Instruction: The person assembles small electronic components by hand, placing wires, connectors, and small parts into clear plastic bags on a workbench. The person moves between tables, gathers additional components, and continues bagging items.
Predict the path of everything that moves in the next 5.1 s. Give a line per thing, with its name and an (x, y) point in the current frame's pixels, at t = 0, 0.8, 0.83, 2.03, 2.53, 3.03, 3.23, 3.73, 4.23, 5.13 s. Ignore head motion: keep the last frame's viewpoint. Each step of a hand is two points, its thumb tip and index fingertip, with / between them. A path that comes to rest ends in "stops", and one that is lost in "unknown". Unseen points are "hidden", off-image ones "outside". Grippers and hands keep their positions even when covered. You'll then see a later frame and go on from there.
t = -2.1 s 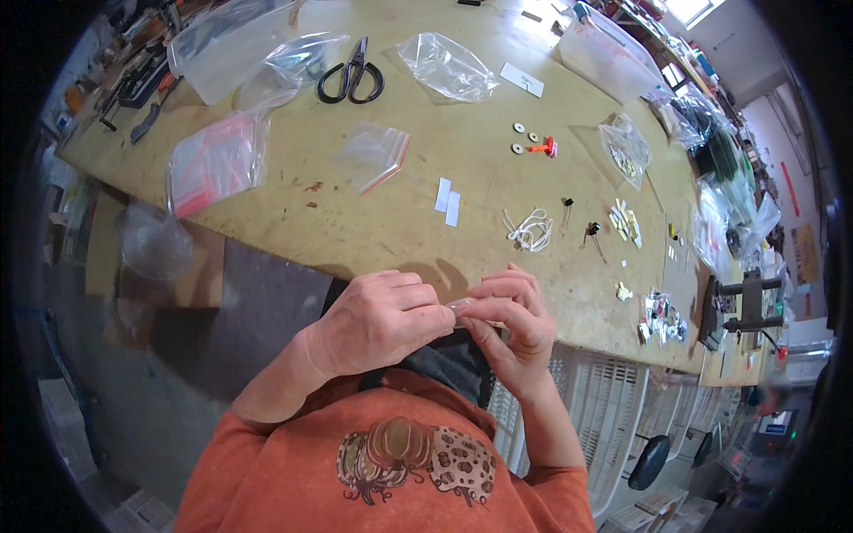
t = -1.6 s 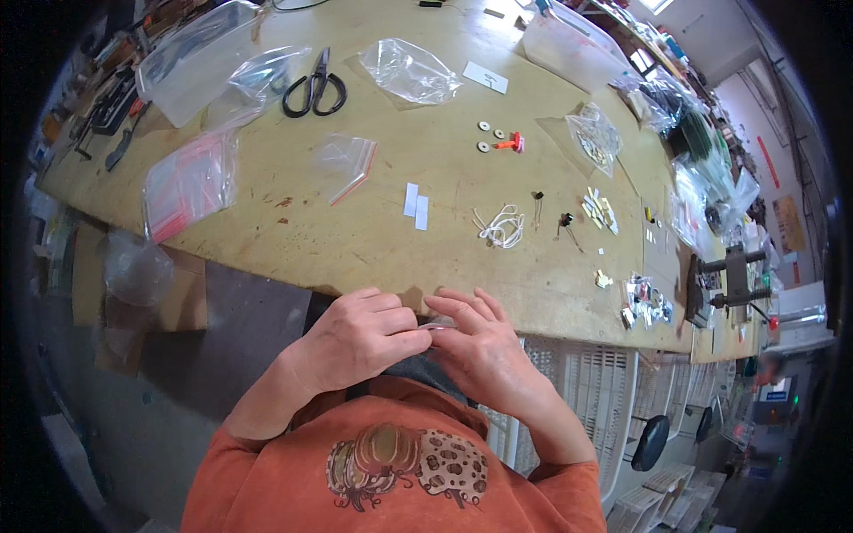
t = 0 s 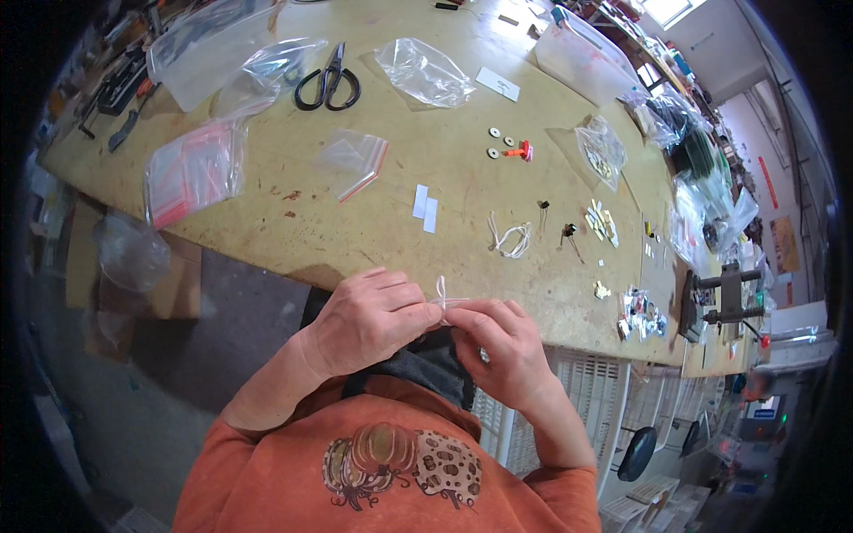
small clear zip bag: (448, 308) (450, 308) (448, 304) (444, 283) (446, 296) (464, 308) (452, 309) (470, 309) (470, 304) (466, 312)
orange plastic piece with white washer: (508, 153) (508, 153) (508, 153) (488, 165) (464, 287) (480, 298) (481, 301) (483, 308) (470, 301) hidden
black component with thin leads: (544, 209) (544, 209) (544, 209) (544, 209) (544, 209) (544, 209) (544, 209) (545, 205) (557, 249) (476, 312)
left hand: (428, 322)/(429, 316) (430, 322)/(430, 319) (428, 318)/(428, 314) (424, 298)/(423, 292) (432, 301)/(431, 297) (446, 318)/(444, 313) (444, 329)/(440, 325) (457, 330)/(460, 325) (453, 323)/(455, 316) (452, 324)/(453, 321)
right hand: (456, 335)/(451, 320) (491, 309)/(466, 296) (501, 297)/(474, 283) (486, 171)/(492, 164) (472, 290)/(468, 281) (482, 300)/(485, 288) (467, 320)/(469, 307) (546, 216)/(551, 207) (562, 254)/(566, 240) (472, 336)/(470, 320)

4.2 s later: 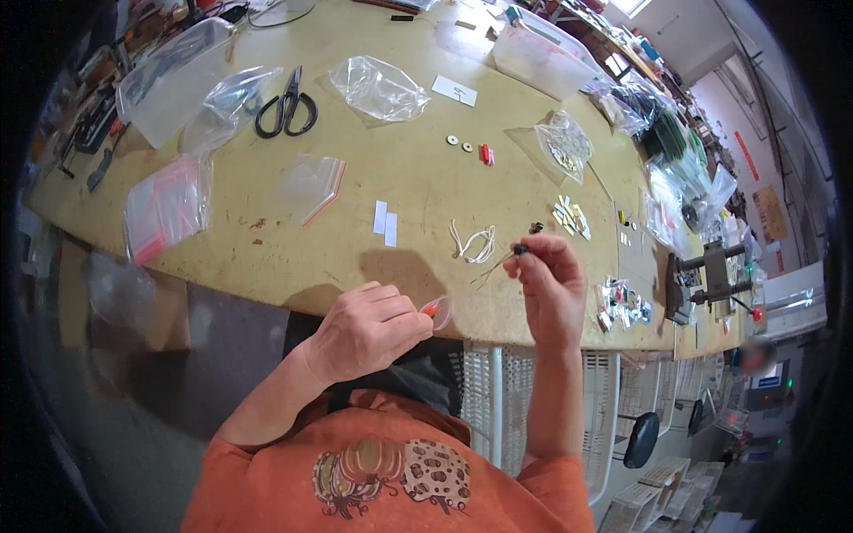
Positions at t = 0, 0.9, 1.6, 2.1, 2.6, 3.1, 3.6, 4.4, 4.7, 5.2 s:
small clear zip bag: (436, 313) (434, 321) (432, 314) (433, 315) (438, 317) (436, 331) (435, 324) (442, 322) (438, 327) (432, 336)
black component with thin leads: (516, 251) (442, 320) (443, 298) (442, 296) (443, 306) (446, 309) (450, 311) (447, 314) hidden hidden
small white adhesive strip: hidden hidden hidden (565, 225) (459, 300) hidden hidden hidden hidden hidden
tiny pale adhesive pad: hidden hidden hidden hidden hidden hidden (569, 278) (468, 316) hidden hidden
right hand: (524, 255)/(527, 240) (443, 345)/(437, 329) (558, 238)/(562, 237) (552, 222)/(558, 220) (455, 307)/(459, 296) (449, 359)/(437, 337) (573, 278)/(575, 278) (474, 319)/(478, 312) (448, 335)/(449, 325) (452, 332)/(456, 320)

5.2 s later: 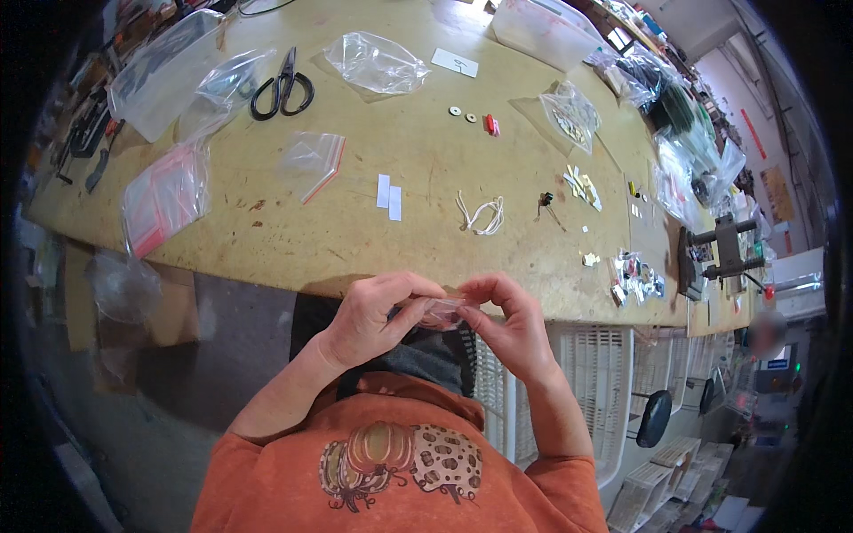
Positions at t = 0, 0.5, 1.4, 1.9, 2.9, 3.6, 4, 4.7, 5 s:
small clear zip bag: (441, 313) (444, 318) (622, 273) hidden hidden hidden hidden hidden hidden
small clear zip bag: (312, 168) (312, 168) (312, 168) (312, 168) (382, 266) (379, 278) (343, 238) (367, 256) (387, 264)
white rectangular label: (395, 203) (395, 203) (395, 203) (395, 203) (395, 203) (395, 203) (400, 201) (376, 267) hidden
left hand: (430, 301)/(434, 294) (436, 304)/(439, 297) (412, 298)/(410, 301) (314, 195)/(309, 190) (381, 300)/(377, 290) (367, 297)/(364, 294) (351, 259)/(341, 260) (364, 288)/(366, 282) (384, 302)/(382, 298)
right hand: (462, 308)/(466, 296) (462, 300)/(460, 302) (615, 288)/(618, 286) (602, 277)/(609, 269) (392, 286)/(392, 292) (389, 262)/(390, 285) (407, 211)/(410, 195) (404, 272)/(396, 257) (413, 298)/(395, 278)

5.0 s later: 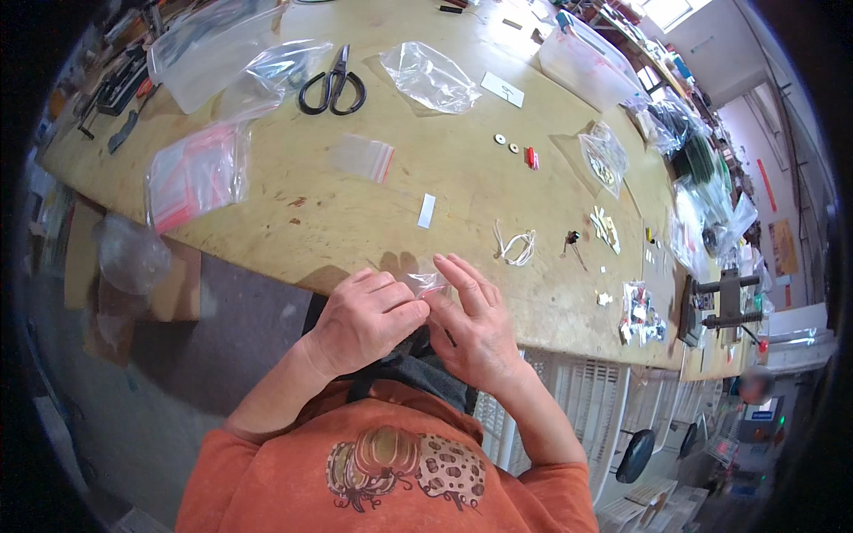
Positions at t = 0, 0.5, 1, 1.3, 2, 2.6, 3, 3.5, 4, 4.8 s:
small clear zip bag: (426, 282) (447, 310) (451, 306) (441, 299) (438, 300) (448, 303) (444, 287) (441, 281) (438, 272) (434, 265)
white looped wire: (522, 248) (522, 248) (524, 236) (508, 243) (442, 297) (444, 300) (442, 285) (441, 281) hidden hidden
left hand: (414, 317)/(415, 314) (426, 339)/(426, 336) (429, 331)/(427, 329) (424, 319)/(419, 316) (434, 326)/(436, 320) (424, 329)/(428, 323) (418, 323)/(428, 316) (426, 308)/(423, 304) (427, 292)/(420, 291) (427, 290)/(420, 289)
right hand: (442, 317)/(429, 296) (451, 330)/(445, 317) (515, 263)/(509, 250) (512, 249)/(513, 242) (456, 326)/(453, 314) (485, 337)/(474, 319) (476, 334)/(466, 313) (514, 276)/(494, 260) (506, 145)/(504, 141) (532, 162)/(534, 160)

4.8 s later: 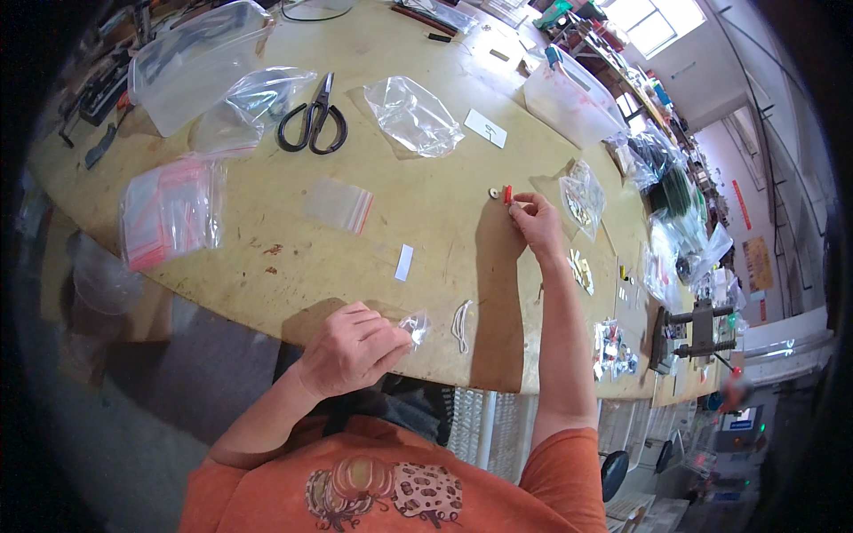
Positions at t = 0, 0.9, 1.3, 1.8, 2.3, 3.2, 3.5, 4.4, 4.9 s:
small clear zip bag: (414, 329) (417, 342) (428, 359) (454, 375) (458, 361) (449, 386) (452, 360) (457, 353) (458, 354)
black component with thin leads: (548, 286) (548, 286) (548, 286) (544, 281) (542, 329) (478, 351) (453, 358) hidden hidden
left hand: (405, 344)/(398, 343) (411, 364)/(413, 362) (423, 379)/(422, 378) (439, 391)/(440, 388) (442, 380)/(443, 379) (438, 395)/(445, 395) (434, 371)/(435, 370) stops
right hand: (511, 205)/(513, 201) (435, 364)/(422, 349) (445, 378)/(432, 362) (545, 288)/(550, 283) (547, 331)/(548, 321) (454, 405)/(449, 389) (561, 287)/(561, 278) (578, 252)/(575, 255) (576, 270)/(572, 271)

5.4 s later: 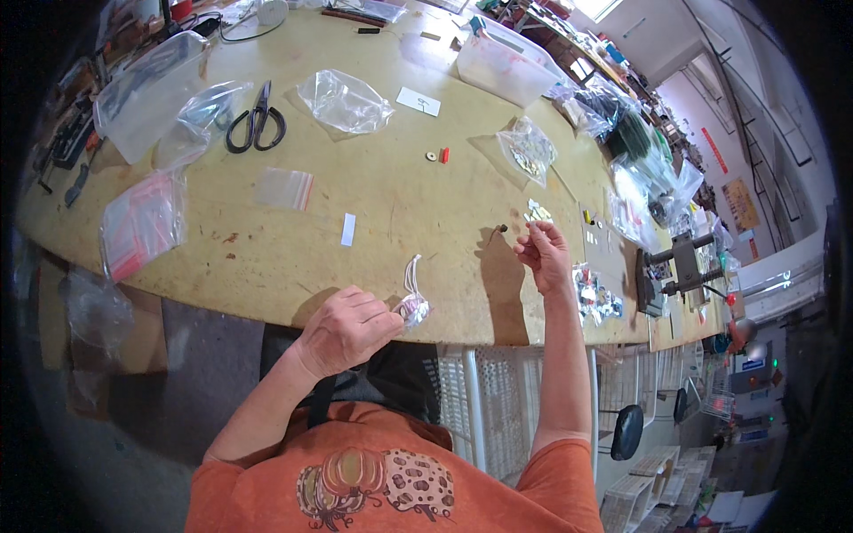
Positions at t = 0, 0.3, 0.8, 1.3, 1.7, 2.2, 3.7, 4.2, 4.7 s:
small clear zip bag: (413, 310) (413, 310) (405, 314) (399, 330) (410, 329) (407, 327) (401, 352) (586, 284) hidden
small white adhesive strip: (511, 238) (499, 252) stops
small white adhesive strip: (530, 225) (522, 220) (410, 311) hidden hidden hidden hidden hidden hidden
tiny pale adhesive pad: hidden hidden (539, 257) (539, 257) (538, 258) (491, 274) hidden hidden hidden
left hand: (396, 329)/(391, 326) (394, 328)/(390, 326) (397, 340)/(394, 337) (397, 350)/(396, 349) (400, 350)/(402, 345) (398, 347)/(395, 342) (380, 342)/(379, 343) (382, 330)/(380, 328) (272, 193)/(265, 173)
right hand: (533, 226)/(529, 225) (534, 223)/(528, 218) (428, 325)/(418, 315) (418, 347)/(401, 329) (537, 260)/(543, 258) (495, 278)/(500, 273) (414, 340)/(413, 336) (576, 304)/(580, 301) (552, 306)/(552, 297)

